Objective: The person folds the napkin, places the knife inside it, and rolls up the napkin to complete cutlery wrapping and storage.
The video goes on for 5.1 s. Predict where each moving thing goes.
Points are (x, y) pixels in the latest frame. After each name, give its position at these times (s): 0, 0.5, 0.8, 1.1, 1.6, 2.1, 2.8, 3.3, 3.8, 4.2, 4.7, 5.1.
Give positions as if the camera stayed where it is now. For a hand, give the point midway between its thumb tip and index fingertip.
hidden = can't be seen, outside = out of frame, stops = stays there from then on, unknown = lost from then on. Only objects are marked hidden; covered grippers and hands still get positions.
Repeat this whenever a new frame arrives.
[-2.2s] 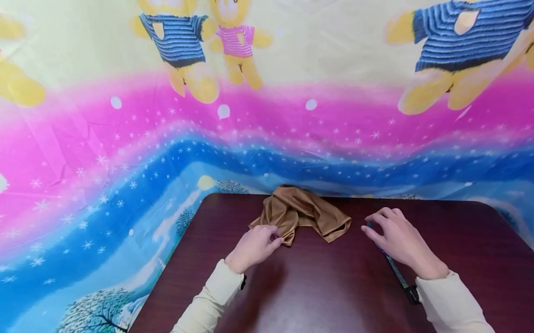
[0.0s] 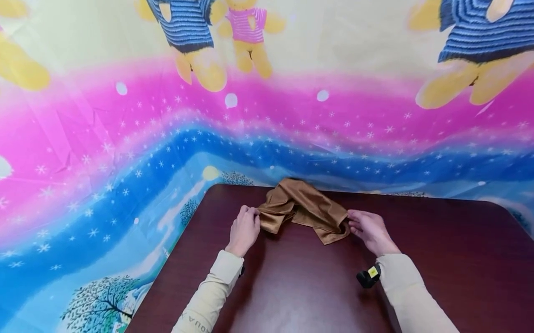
brown satin napkin: (305, 206) (311, 214) (309, 217) (308, 217) (309, 217) (310, 220) (306, 230) (311, 224) (308, 253) (306, 276) (303, 276) (295, 284)
left hand: (261, 216) (232, 212) (244, 219) (274, 233) (295, 241) (307, 236) (272, 214) (257, 214) unknown
right hand: (350, 212) (385, 205) (365, 217) (344, 243) (341, 248) (333, 244) (365, 247) (372, 219) unknown

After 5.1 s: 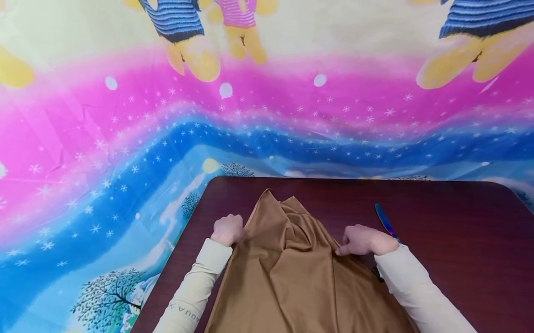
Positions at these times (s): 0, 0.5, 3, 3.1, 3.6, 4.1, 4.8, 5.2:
brown satin napkin: (297, 273) (294, 273) (304, 260) (304, 261) (300, 261) (300, 261) (306, 259) (306, 259)
left hand: (245, 229) (264, 225) (250, 215) (249, 215) (240, 205) (247, 203) (251, 202) (253, 205)
right hand: (346, 253) (322, 245) (358, 225) (358, 225) (346, 227) (346, 230) (358, 226) (358, 231)

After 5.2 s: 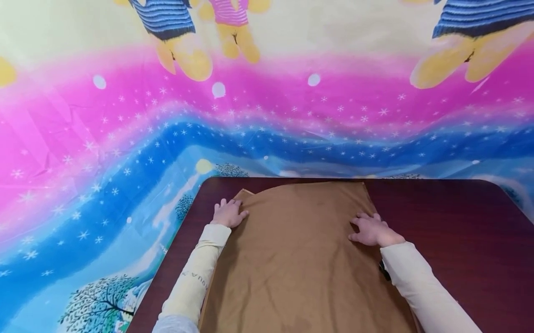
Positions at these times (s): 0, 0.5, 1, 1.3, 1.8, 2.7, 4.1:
brown satin napkin: (302, 259) (303, 259) (303, 259) (302, 258) (301, 257) (303, 245) (302, 249)
left hand: (248, 205) (250, 205) (253, 204) (251, 216) (253, 252) (253, 244) (248, 250)

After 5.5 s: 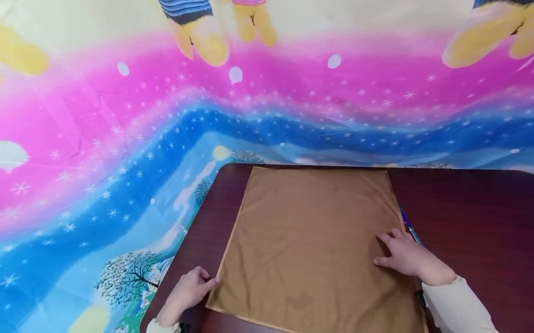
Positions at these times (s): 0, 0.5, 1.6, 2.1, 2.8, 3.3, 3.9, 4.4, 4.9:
left hand: (216, 281) (215, 300) (215, 307) (215, 302) (227, 279) (243, 263) (264, 251) (275, 241) (295, 228)
right hand: (378, 249) (357, 218) (353, 219) unknown

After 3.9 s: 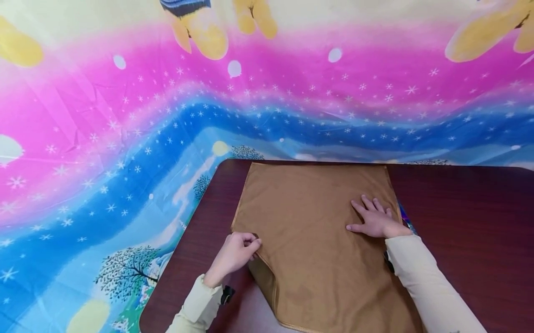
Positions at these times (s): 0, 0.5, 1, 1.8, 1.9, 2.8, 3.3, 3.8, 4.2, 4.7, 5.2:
brown satin napkin: (317, 234) (318, 234) (323, 233) (331, 230) (332, 230) (337, 232) (337, 229) (338, 226) (342, 222) (344, 219) (346, 218)
left hand: (262, 247) (274, 238) (294, 224) (319, 208) (321, 207) (330, 199) (325, 195) (314, 208) (307, 231) (307, 234) (309, 230)

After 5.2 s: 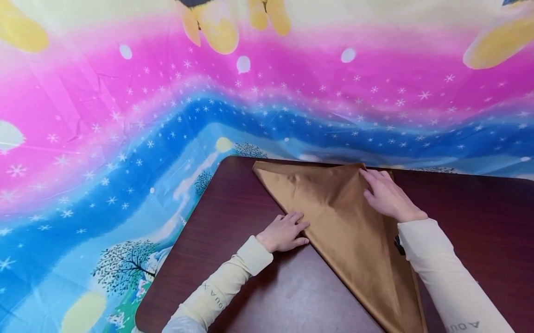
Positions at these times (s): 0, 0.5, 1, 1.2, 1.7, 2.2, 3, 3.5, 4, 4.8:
right hand: (366, 180) (376, 174) (384, 171) (386, 170) (382, 182) (387, 191) (390, 198) (392, 197) (392, 200) (368, 232)

